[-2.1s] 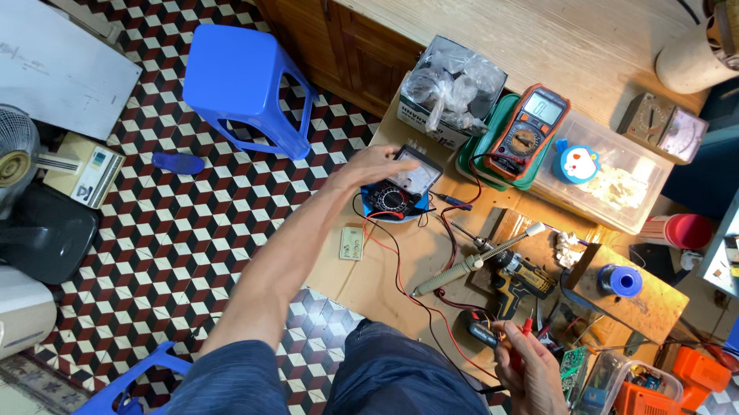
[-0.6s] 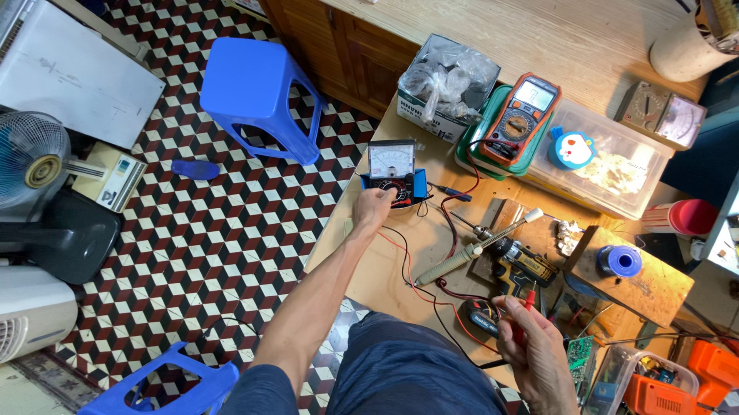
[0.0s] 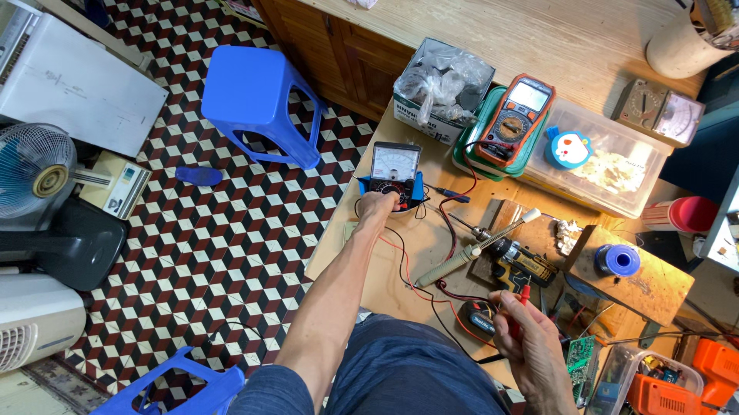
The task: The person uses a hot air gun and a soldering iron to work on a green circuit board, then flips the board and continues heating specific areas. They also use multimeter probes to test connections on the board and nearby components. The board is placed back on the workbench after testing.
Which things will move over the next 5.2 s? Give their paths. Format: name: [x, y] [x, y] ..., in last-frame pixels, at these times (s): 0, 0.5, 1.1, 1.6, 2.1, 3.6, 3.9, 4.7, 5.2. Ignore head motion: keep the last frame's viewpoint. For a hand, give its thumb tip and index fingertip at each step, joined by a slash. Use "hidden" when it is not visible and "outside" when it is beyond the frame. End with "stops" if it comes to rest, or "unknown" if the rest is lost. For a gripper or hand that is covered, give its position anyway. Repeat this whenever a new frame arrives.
red test probe: [521, 307] [525, 310] [551, 279] [521, 293] [481, 314] [496, 309] [495, 308] [480, 293] [479, 288]
black test probe: [492, 359] [492, 359] [489, 308] [473, 300] [462, 293] [474, 283] [474, 284] [455, 307] [452, 306]
left hand: [400, 194]/[398, 203] [398, 194]/[397, 207] [495, 326]/[496, 317] [491, 305]/[489, 296] [436, 244]/[474, 256] [465, 272]/[469, 266] [472, 275]/[471, 263] [476, 287]/[470, 262] [473, 285]/[467, 271]
right hand: [509, 296]/[493, 297] [515, 299]/[496, 301] [564, 260]/[537, 256] [513, 293]/[501, 284] [461, 310]/[464, 296] [481, 302]/[466, 312] [477, 300]/[465, 311] [491, 291]/[473, 278] [488, 287]/[472, 275]

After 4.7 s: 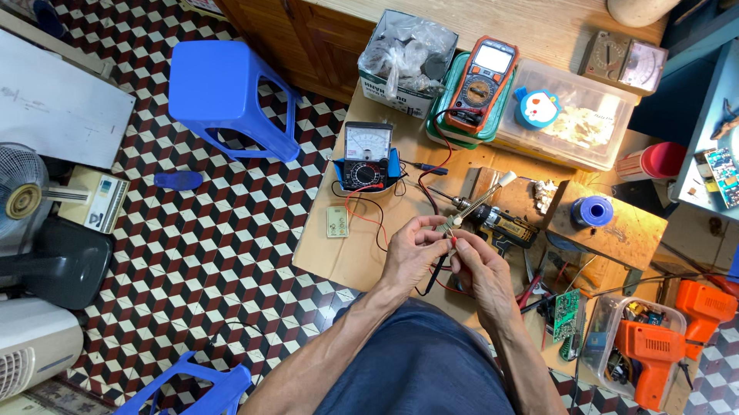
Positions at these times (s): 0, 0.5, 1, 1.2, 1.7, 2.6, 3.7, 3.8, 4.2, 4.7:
red test probe: [455, 247] [454, 242] [464, 247] [470, 255] [495, 247] [479, 254] [462, 248] stops
black test probe: [438, 269] [434, 268] [434, 247] [437, 250] [438, 279] [448, 273] [432, 258] [431, 258] [432, 261] [435, 252]
left hand: [451, 241]/[444, 219] [448, 241]/[442, 229] [445, 247]/[436, 227] [451, 253]/[447, 232] [444, 249]/[449, 248] [454, 268]/[454, 263] [437, 243]/[436, 242] stops
right hand: [464, 242]/[448, 234] [462, 239]/[447, 231] [470, 242]/[460, 236] [454, 249]/[457, 245] [484, 248]/[476, 246] [472, 262]/[467, 258] [458, 253]/[452, 239] [459, 254]/[453, 241] stops

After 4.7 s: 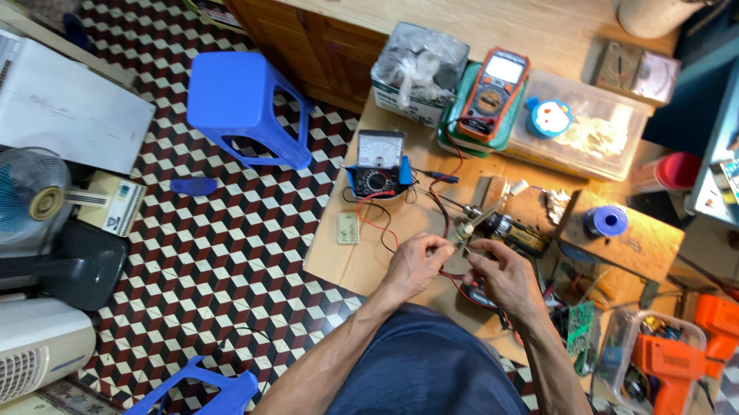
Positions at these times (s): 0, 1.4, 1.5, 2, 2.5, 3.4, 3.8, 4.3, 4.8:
red test probe: [472, 254] [471, 257] [472, 259] [463, 259] [458, 258] [519, 299] [604, 313] [634, 249] [617, 307]
black test probe: [445, 256] [442, 258] [442, 260] [439, 260] [436, 260] [483, 296] [553, 307] [545, 264] hidden
left hand: [450, 250]/[448, 248] [454, 255]/[449, 255] [452, 251]/[448, 250] [449, 250]/[451, 254] [446, 251]/[449, 256] [492, 293]/[490, 291] [570, 306]/[560, 304] [545, 253]/[534, 257] [604, 148]/[590, 159]
right hand: [471, 255]/[467, 246] [475, 259]/[471, 252] [474, 260]/[470, 253] [465, 260]/[459, 248] [460, 261]/[454, 250] [511, 296]/[504, 288] [598, 308]/[585, 304] [615, 243]/[622, 244] [602, 296]/[598, 299]

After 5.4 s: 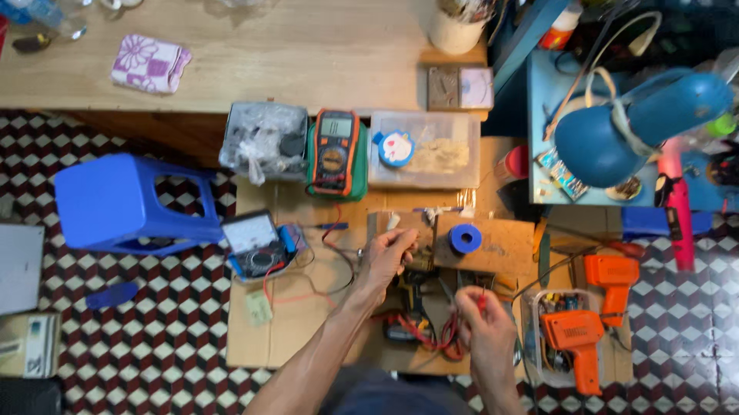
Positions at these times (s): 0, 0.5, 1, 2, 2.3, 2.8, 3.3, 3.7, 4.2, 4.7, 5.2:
red test probe: [482, 304] [458, 304] [454, 308] [392, 328] [388, 325] [382, 330] [381, 320] [402, 298] [388, 307] [387, 309] [370, 323]
black test probe: hidden [427, 333] [421, 338] [368, 325] [358, 324] [352, 328] [360, 340] [361, 328] [357, 334] [357, 335] [335, 330]
left hand: [415, 231]/[418, 238] [430, 316]/[434, 306] [419, 317]/[422, 308] [371, 318]/[378, 310] [366, 320]/[374, 310] [358, 326]/[364, 315] [359, 342]/[360, 329] [363, 333]/[366, 313] [356, 324]/[363, 310] [355, 326]/[361, 310] [341, 328]/[344, 313]
right hand: [464, 297]/[460, 294] [444, 292]/[433, 292] [444, 298]/[428, 296] [389, 313]/[374, 306] [386, 309]/[372, 303] [377, 311]/[364, 308] [371, 335]/[376, 315] [384, 300]/[380, 298] [375, 307]/[368, 301] [375, 309]/[367, 303] [369, 323]/[362, 304]

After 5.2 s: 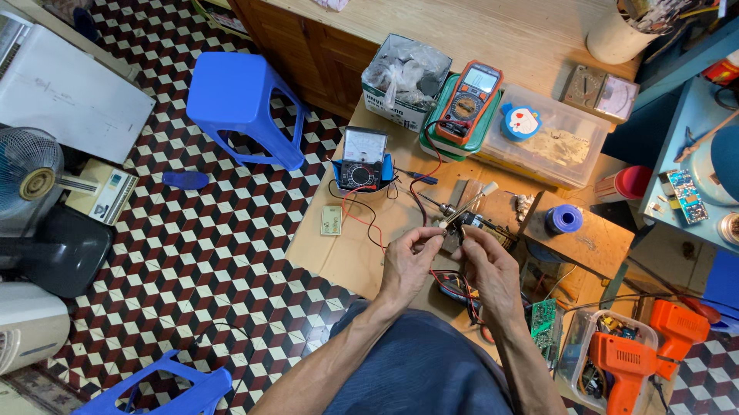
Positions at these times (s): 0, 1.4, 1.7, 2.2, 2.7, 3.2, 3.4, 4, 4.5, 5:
red test probe: [466, 246] [463, 245] [460, 246] [462, 247] [466, 254] [471, 268] [495, 322] [459, 310] [481, 260] [481, 260]
left hand: [438, 240]/[441, 232] [443, 240]/[445, 232] [443, 239]/[446, 231] [445, 240]/[445, 234] [445, 240]/[449, 238] [453, 201]/[457, 201] [525, 151]/[522, 162] [518, 152]/[521, 153] [513, 251]/[501, 251] [509, 294]/[501, 285]
right hand: [469, 242]/[461, 230] [468, 234]/[453, 243] [464, 235]/[451, 238] [466, 233]/[455, 253] [470, 239]/[456, 256] [481, 242]/[465, 240] [511, 295]/[494, 288] [464, 297]/[460, 289] [506, 363]/[507, 358] [528, 340]/[549, 317]

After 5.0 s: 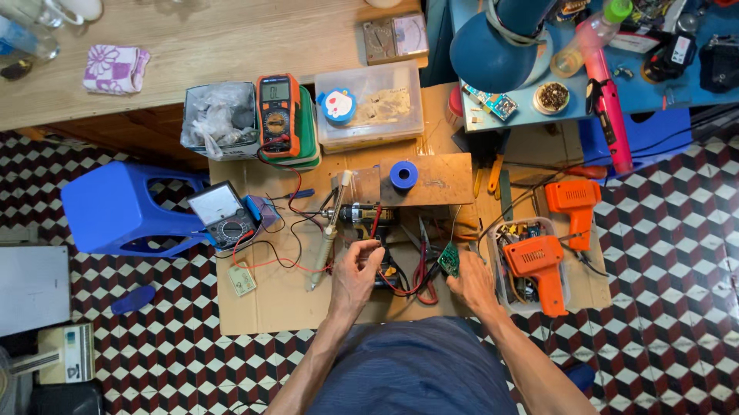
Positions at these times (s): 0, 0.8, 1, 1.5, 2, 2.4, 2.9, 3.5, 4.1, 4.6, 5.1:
green circuit board: [450, 259] [479, 202] [473, 185] [449, 162] [443, 152] [434, 161] [445, 163] [445, 169] stops
left hand: [380, 252]/[377, 246] [432, 184]/[448, 191] [422, 168]/[436, 174] [409, 150]/[406, 153] [411, 160]/[414, 154] [406, 166]/[398, 153] [402, 159]/[392, 143] [410, 155]/[406, 151] [331, 177]/[336, 177] [323, 238]/[309, 231] [316, 255]/[306, 240]
right hand: [446, 274]/[454, 243] [496, 173]/[455, 187] [485, 158]/[450, 174] [460, 144]/[436, 159] [440, 178]/[448, 125] [435, 185]/[434, 136] [466, 157]/[491, 126] [465, 169]/[477, 152] [534, 211]/[528, 213] [503, 276]/[536, 257] [460, 237]/[457, 231]

